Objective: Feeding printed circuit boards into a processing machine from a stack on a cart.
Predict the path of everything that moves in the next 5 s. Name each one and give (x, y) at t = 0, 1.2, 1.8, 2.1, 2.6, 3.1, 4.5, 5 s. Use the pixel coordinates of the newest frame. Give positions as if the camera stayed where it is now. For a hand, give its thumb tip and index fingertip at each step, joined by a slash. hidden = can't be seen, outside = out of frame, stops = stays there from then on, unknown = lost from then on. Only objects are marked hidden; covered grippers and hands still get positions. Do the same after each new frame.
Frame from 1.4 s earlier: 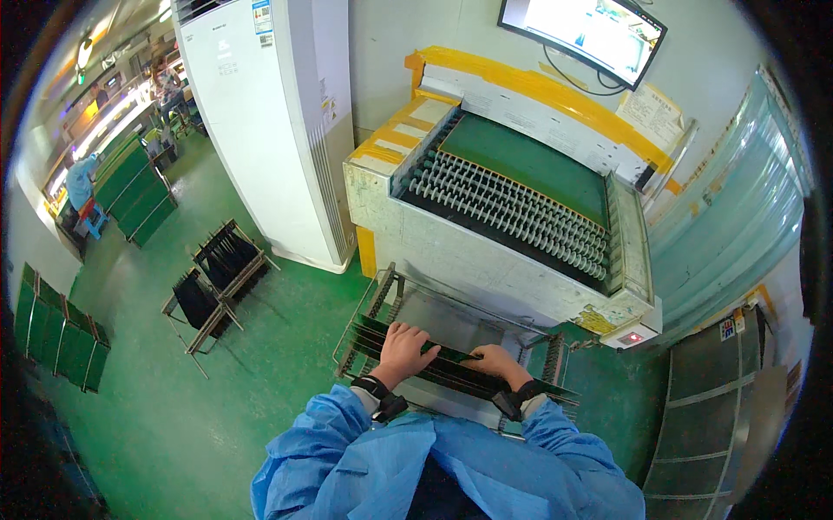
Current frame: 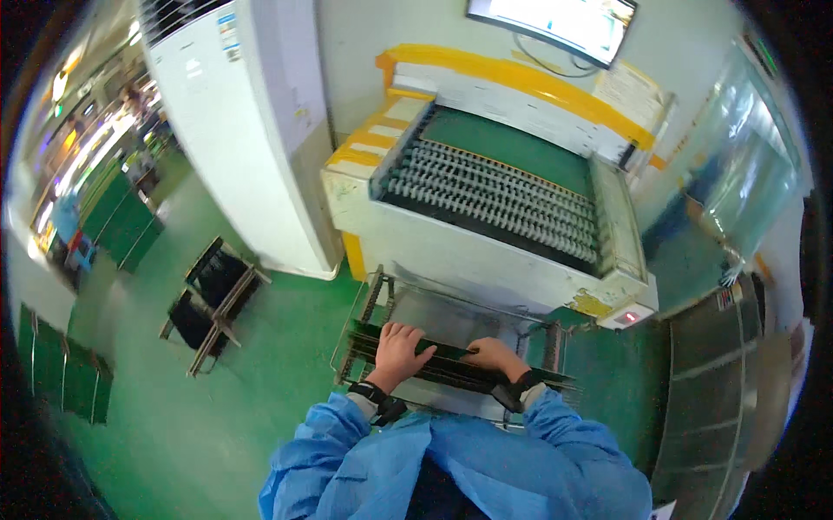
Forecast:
green printed circuit board: (456, 351) (462, 357) (463, 360) (475, 357) (489, 228) (510, 207) (498, 191) (504, 182)
left hand: (431, 349)/(421, 335) (429, 360)/(410, 359) (428, 363)/(409, 361) (429, 361)/(412, 357) stops
right hand: (459, 360)/(468, 355) (455, 359)/(468, 356) (459, 361)/(464, 358) (471, 353)/(479, 348) (564, 274)/(563, 269) (538, 258)/(539, 253) (504, 225)/(490, 230) (488, 235)/(492, 219)

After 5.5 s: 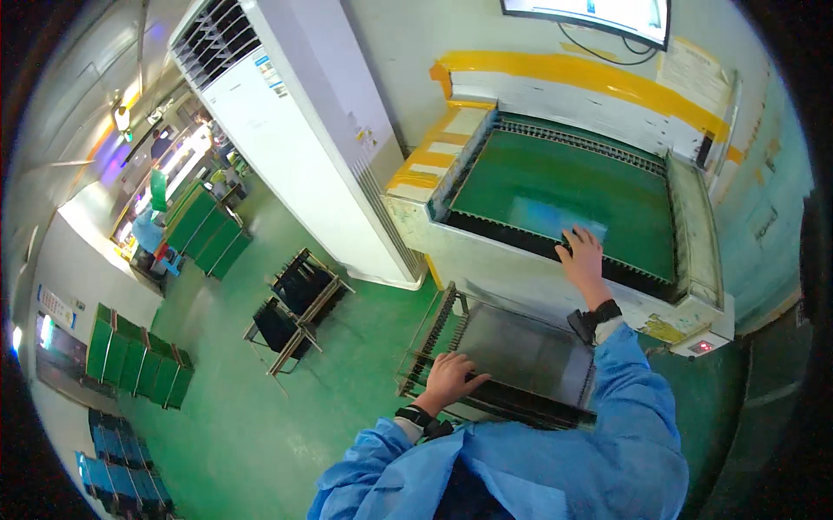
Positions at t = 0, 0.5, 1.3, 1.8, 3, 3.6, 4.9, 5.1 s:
green printed circuit board: (570, 198) (471, 237) stops
right hand: (559, 251)/(565, 233) (524, 371)/(522, 367) (529, 374)/(534, 377) (529, 377)/(534, 375) (525, 375)/(533, 370) (531, 376)/(538, 370) stops

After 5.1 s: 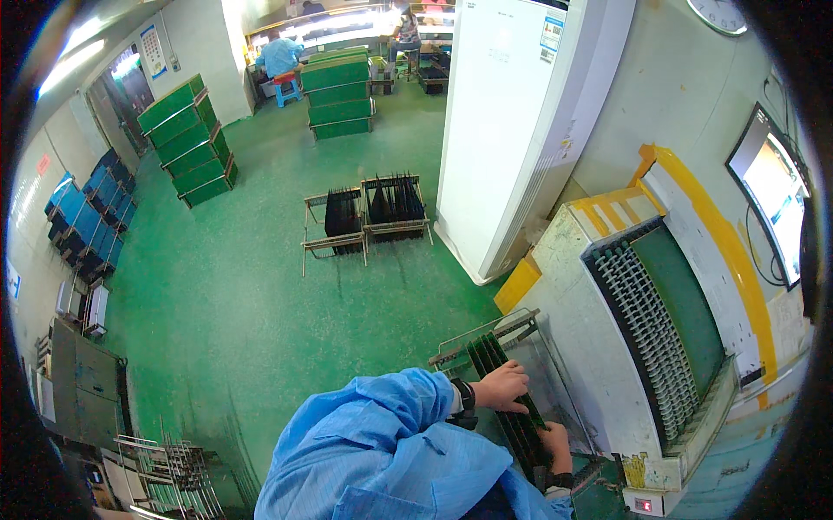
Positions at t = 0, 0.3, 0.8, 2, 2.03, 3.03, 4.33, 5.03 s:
green printed circuit board: (531, 411) (531, 411) (531, 410) (532, 411) (532, 411) (533, 409) (531, 410) (626, 365)
right hand: (534, 428)/(539, 428) (533, 431)/(538, 428) (533, 430)/(538, 428) (535, 426)/(540, 428) (535, 426)/(540, 428) (535, 428)/(541, 426) (537, 432)/(545, 430) (659, 424)/(668, 417)

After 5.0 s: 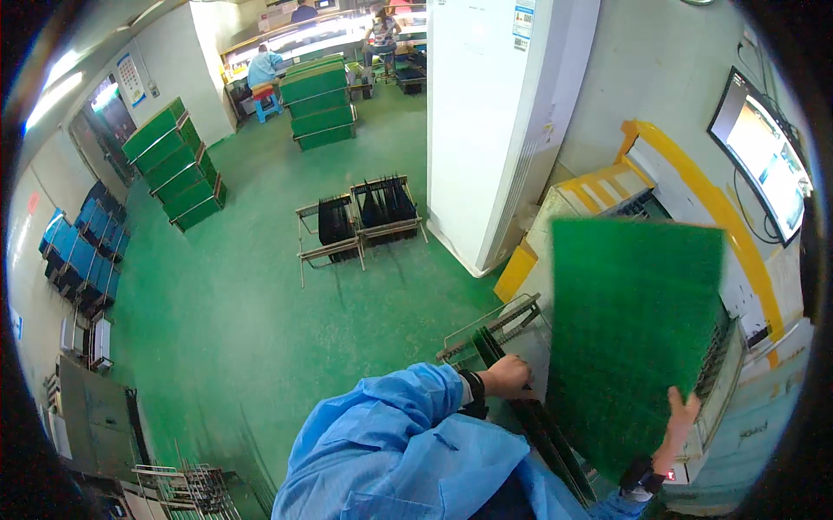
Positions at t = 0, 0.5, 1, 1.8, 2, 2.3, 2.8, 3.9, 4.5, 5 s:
green printed circuit board: (631, 338) (658, 291) (661, 307) (669, 293) (669, 293) (672, 292) (682, 291) (709, 276) stops
right hand: (671, 392)/(679, 384) (670, 376)/(676, 365) (659, 360)/(658, 359) (659, 330)/(649, 328) (662, 326)/(653, 323) (650, 329)/(657, 322) (645, 334)/(656, 324) (544, 400)/(544, 394) (533, 407)/(533, 406) (530, 410)/(533, 405)

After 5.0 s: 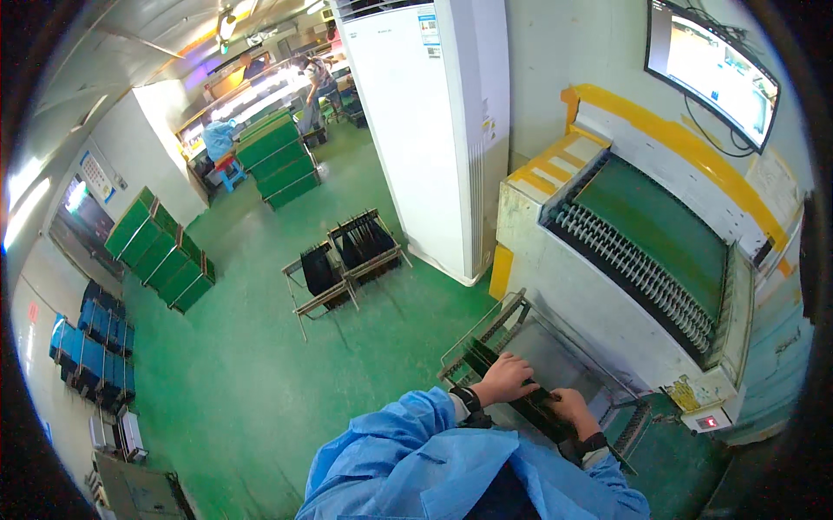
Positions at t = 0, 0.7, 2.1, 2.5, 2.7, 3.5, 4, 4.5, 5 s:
left hand: (535, 386)/(524, 379) (535, 386)/(525, 379) (536, 386)/(526, 377) (537, 386)/(527, 378) (536, 386)/(526, 378) (535, 399)/(539, 372) (533, 402)/(544, 368) (527, 401)/(520, 381) (531, 393)/(515, 377)

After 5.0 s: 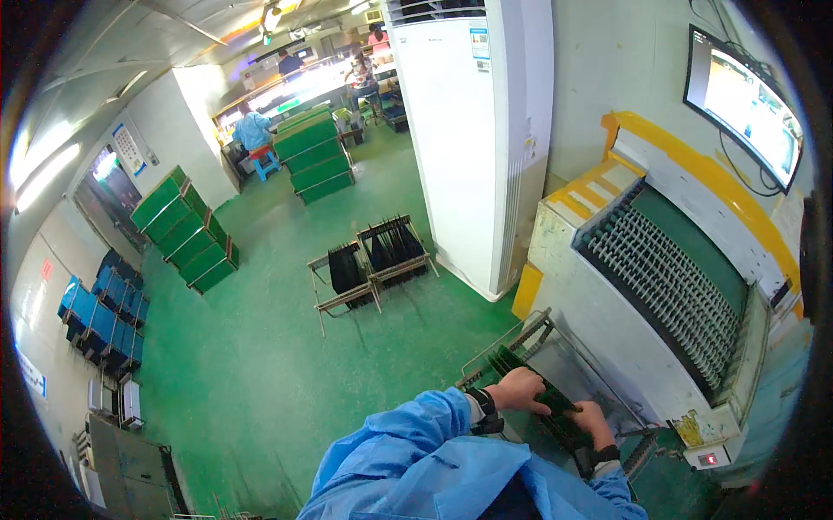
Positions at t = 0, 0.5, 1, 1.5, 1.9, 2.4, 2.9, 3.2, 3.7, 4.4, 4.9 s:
green printed circuit board: (560, 400) (556, 401) (554, 405) (565, 392) (665, 317) (666, 287) (671, 289) (675, 289) (675, 282) (676, 279) (679, 274)
right hand: (565, 414)/(570, 409) (563, 415)/(569, 413) (562, 419)/(566, 417) (597, 409)/(606, 405) (703, 384)/(717, 370) (679, 368)/(682, 358) (684, 345)/(684, 342) (680, 337)/(678, 334) (679, 328)/(669, 327) (676, 324)/(665, 322) (651, 336)/(640, 337)

